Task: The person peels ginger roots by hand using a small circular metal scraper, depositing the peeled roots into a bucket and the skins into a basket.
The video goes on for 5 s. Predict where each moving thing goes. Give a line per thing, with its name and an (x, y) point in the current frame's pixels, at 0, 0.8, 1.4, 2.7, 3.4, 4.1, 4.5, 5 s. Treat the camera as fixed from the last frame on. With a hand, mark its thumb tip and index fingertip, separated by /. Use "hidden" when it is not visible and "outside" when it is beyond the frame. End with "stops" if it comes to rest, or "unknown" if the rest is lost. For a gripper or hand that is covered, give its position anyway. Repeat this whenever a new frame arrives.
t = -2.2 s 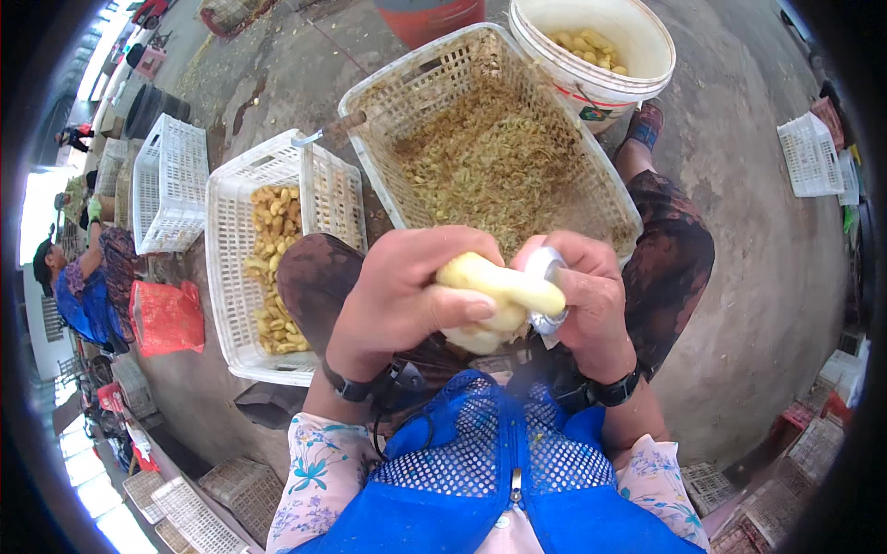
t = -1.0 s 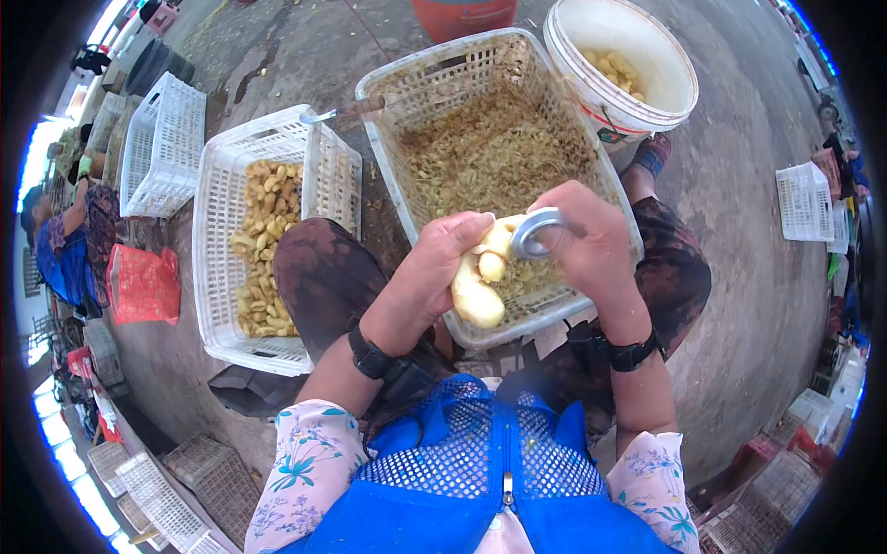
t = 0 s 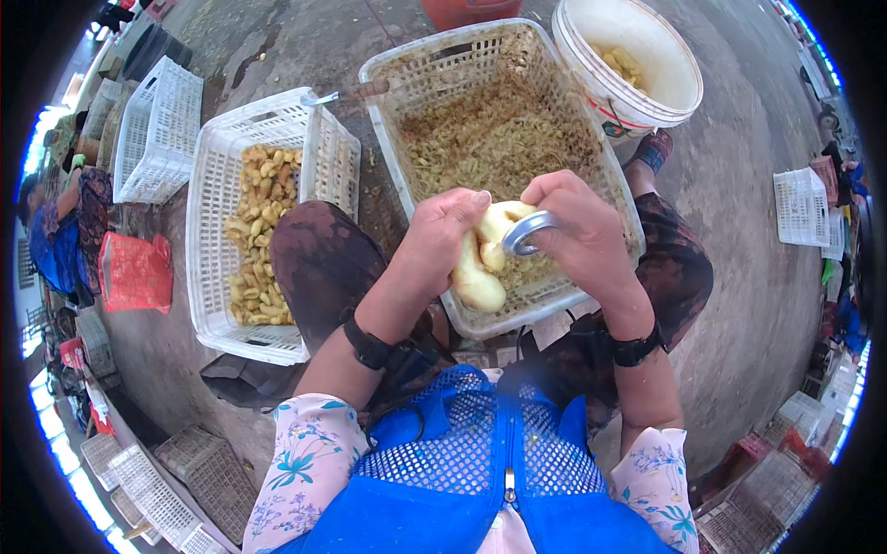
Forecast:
pale yellow ginger root: (486, 252) (478, 250) (469, 245) (466, 241) (487, 247) (499, 266) (504, 262) (509, 242)
round metal scraper: (529, 233) (556, 211) (535, 223) (509, 243) (568, 230) (551, 244) (561, 244) (549, 240)
left hand: (483, 193)/(496, 214) (472, 184)/(499, 204) (464, 183)/(497, 204) (474, 188)/(508, 212) (497, 252)/(522, 231) (512, 275)/(533, 246) (522, 272)/(525, 235) (513, 265)/(511, 206)
right hand: (526, 230)/(528, 211) (539, 210)/(541, 194) (523, 223)/(525, 201) (511, 229)/(512, 211) (557, 226)/(559, 204) (549, 239)/(549, 225) (568, 233)/(565, 222) (551, 233)/(556, 224)

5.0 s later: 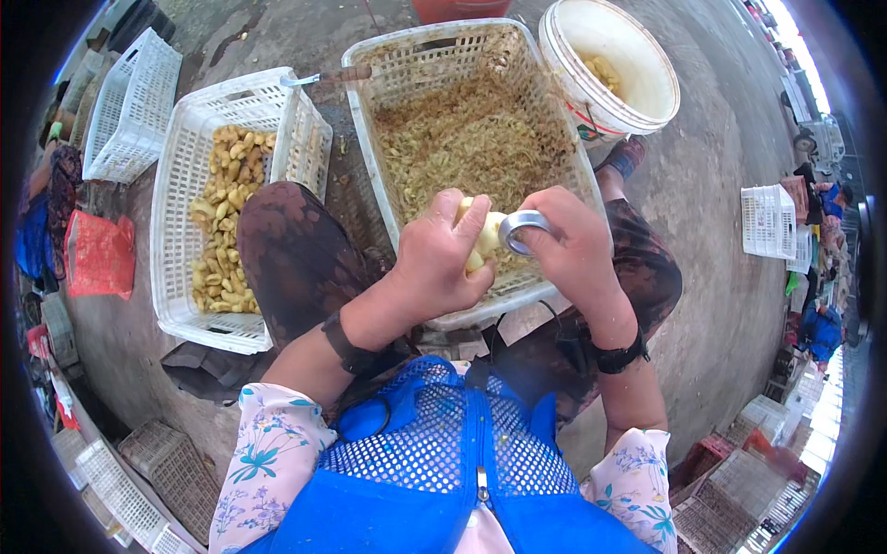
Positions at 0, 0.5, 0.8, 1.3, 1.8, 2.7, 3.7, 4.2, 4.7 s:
pale yellow ginger root: (481, 233) (477, 226) (482, 228) (469, 239) (469, 246) (471, 256) (486, 224) stops
round metal scraper: (523, 231) (561, 225) (523, 229) (540, 228) (510, 220) (520, 228) (503, 265) (490, 279) (484, 284)
left hand: (484, 256)/(486, 197) (475, 247)/(473, 189) (480, 251)/(485, 192) (484, 250)/(496, 205) (485, 254)/(497, 222) (489, 258)/(498, 239) (490, 257)/(489, 184) (465, 245)/(489, 189) (472, 245)/(506, 200)
right hand: (524, 225)/(530, 216) (547, 218)/(550, 206) (520, 221)/(522, 213) (543, 218)/(547, 201) (512, 217)/(519, 216) (524, 227)/(532, 224) (520, 227)/(497, 249) (500, 243)/(484, 265) (496, 260)/(480, 284)

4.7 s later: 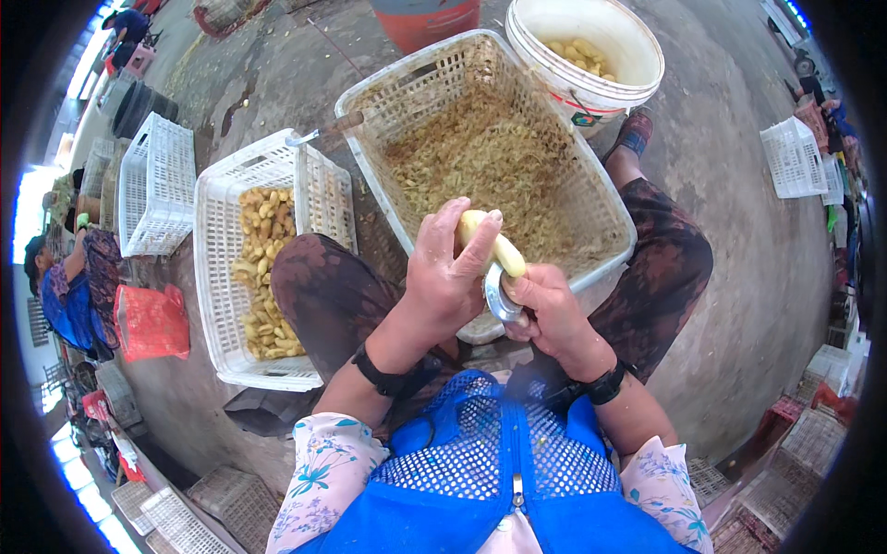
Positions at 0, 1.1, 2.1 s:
pale yellow ginger root: (488, 242) (453, 247) (481, 258)
round metal scraper: (502, 294) (547, 208) (509, 280)
left hand: (485, 259)/(500, 211) (452, 236)/(484, 203) (472, 278)/(482, 225)
right hand: (509, 269)/(499, 294) (538, 201)/(546, 214) (505, 280)/(522, 272)

